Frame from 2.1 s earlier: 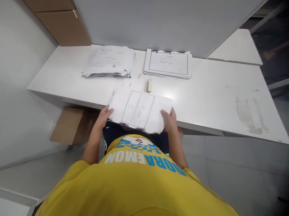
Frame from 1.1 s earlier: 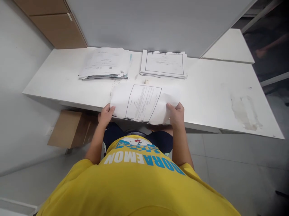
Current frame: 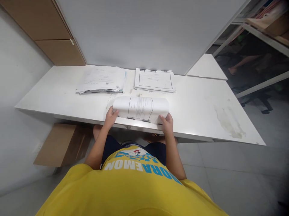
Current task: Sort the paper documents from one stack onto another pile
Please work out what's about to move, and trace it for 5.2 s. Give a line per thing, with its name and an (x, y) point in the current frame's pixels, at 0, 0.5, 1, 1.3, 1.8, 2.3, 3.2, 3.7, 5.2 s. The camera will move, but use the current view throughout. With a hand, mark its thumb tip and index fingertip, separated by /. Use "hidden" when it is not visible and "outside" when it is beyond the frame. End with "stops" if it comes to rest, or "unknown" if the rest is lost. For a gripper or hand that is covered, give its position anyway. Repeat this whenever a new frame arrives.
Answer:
white document with black-bordered form: (140, 109) (141, 108) (141, 108) (140, 108) (141, 109) (141, 108) (149, 129) (154, 125) (164, 121)
left hand: (119, 110)/(117, 108) (119, 110)/(117, 108) (119, 110)/(117, 108) (119, 110)/(118, 108) (119, 110)/(117, 108) (119, 110)/(118, 109) (123, 112)/(123, 105) (129, 109)/(132, 107) (135, 109)/(143, 105)
right hand: (160, 115)/(160, 112) (160, 115)/(160, 112) (160, 115)/(160, 112) (161, 115)/(160, 112) (161, 115)/(160, 112) (160, 115)/(161, 112) (171, 134)/(169, 131) (175, 131)/(173, 129) (185, 129)/(184, 127)

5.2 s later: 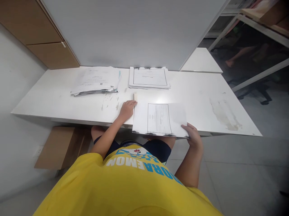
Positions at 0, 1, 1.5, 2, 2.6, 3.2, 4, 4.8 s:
white document with black-bordered form: (159, 119) (185, 116) (159, 66) (147, 75) (147, 78) stops
left hand: (130, 108)/(138, 104) (130, 103)/(135, 99) (128, 103)/(134, 102) (128, 105)/(133, 103) (131, 104)/(135, 98) (126, 95)/(129, 88) (109, 88)/(102, 83) (109, 88)/(102, 83)
right hand: (180, 125)/(180, 123) (206, 127)/(213, 129) (178, 76)/(180, 76) (164, 79)/(163, 76) (165, 89)/(170, 83) (163, 103)/(163, 100) (160, 104)/(159, 102) (160, 103)/(159, 101)

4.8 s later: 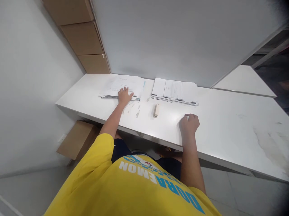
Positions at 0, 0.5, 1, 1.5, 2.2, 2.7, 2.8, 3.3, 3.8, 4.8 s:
certificate papers with round seal and QR code: (122, 85) (121, 85) (121, 85) (131, 99) (127, 120) (129, 122) (128, 121) (133, 127) (149, 139) (163, 141)
left hand: (133, 93)/(128, 88) (130, 92)/(128, 88) (128, 90)/(127, 88) (141, 106)/(140, 107) (141, 137)/(145, 129) (138, 141)/(144, 134) (138, 140)/(145, 134) (141, 132)/(145, 126) (141, 135)/(143, 130) (135, 135)/(135, 131)
right hand: (185, 117)/(184, 115) (185, 117)/(184, 115) (186, 117)/(184, 115) (187, 117)/(185, 115) (152, 135)/(146, 141) (148, 136)/(141, 137) (144, 137)/(141, 139) (149, 144)/(147, 147) (169, 155)/(168, 158) (187, 158)/(187, 155)

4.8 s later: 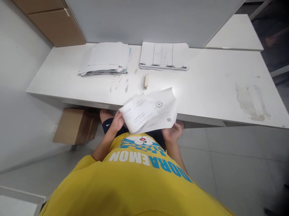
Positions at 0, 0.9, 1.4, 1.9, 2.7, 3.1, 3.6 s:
certificate papers with round seal and QR code: (150, 111) (170, 111) (168, 109) (168, 108) (163, 103) (162, 101) (164, 107)
left hand: (124, 112)/(124, 109) (145, 100)/(145, 94) (146, 97)/(144, 93) (144, 96)/(142, 92) (140, 91)/(140, 86) (141, 89)/(140, 84) (142, 90)/(143, 85)
right hand: (174, 123)/(173, 120) (157, 120)/(153, 119) (165, 125)/(160, 120) (167, 121)/(166, 115) (183, 120)/(175, 122) (168, 99)/(165, 97) (151, 89)/(143, 86)

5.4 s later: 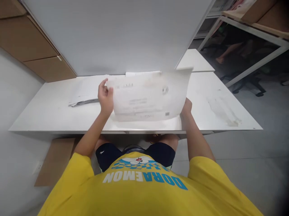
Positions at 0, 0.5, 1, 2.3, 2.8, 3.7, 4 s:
certificate papers with round seal and QR code: (147, 96) (150, 71) (148, 80) (150, 77) (149, 76) (144, 81) (144, 81)
left hand: (113, 86)/(108, 79) (128, 65)/(127, 61) (134, 74)/(129, 70) (147, 90)/(146, 84) (147, 90)/(146, 84) (109, 94)/(102, 88) (97, 92)/(96, 92)

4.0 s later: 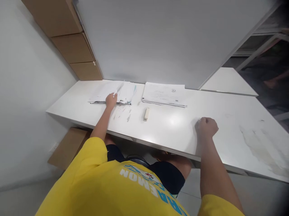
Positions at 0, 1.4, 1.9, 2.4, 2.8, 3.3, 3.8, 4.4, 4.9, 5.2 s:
mostly blank white sheet: (111, 90) hidden (141, 143) (152, 139) (162, 140) (215, 137) (156, 148) (162, 142) (165, 147) (165, 148)
small printed paper slip: hidden hidden hidden hidden (130, 134) (148, 139) (130, 130) (112, 121) (110, 116) (117, 117)

